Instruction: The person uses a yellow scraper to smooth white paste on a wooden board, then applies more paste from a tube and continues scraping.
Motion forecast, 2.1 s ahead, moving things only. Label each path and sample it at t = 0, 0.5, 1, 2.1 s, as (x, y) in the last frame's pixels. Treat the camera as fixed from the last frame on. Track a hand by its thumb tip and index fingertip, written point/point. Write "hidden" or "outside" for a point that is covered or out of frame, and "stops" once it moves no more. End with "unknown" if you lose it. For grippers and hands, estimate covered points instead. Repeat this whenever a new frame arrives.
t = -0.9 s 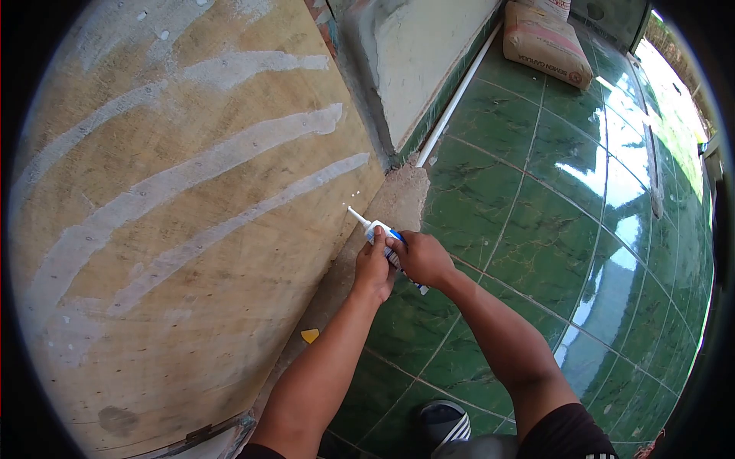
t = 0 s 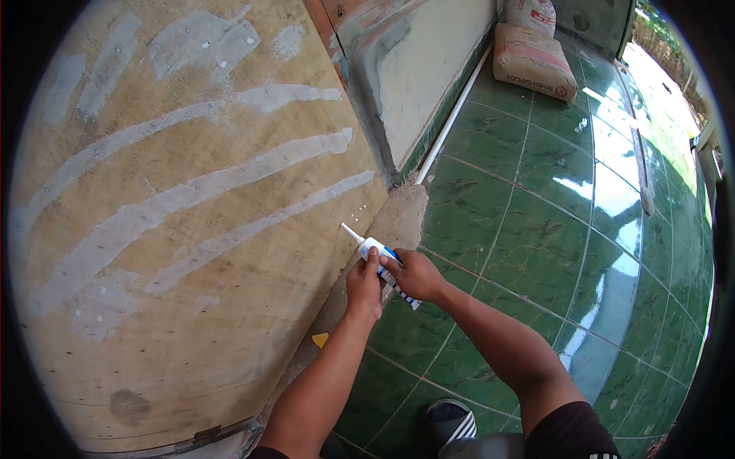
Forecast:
white and blue paste tube: (384, 263) (379, 265) (380, 259) (367, 270)
left hand: (372, 249)/(379, 250) (371, 251)/(377, 254) (362, 253)/(375, 251) (354, 259)/(366, 262)
right hand: (382, 259)/(394, 269) (378, 260)/(392, 275) (378, 260)/(394, 263) (367, 269)/(385, 278)

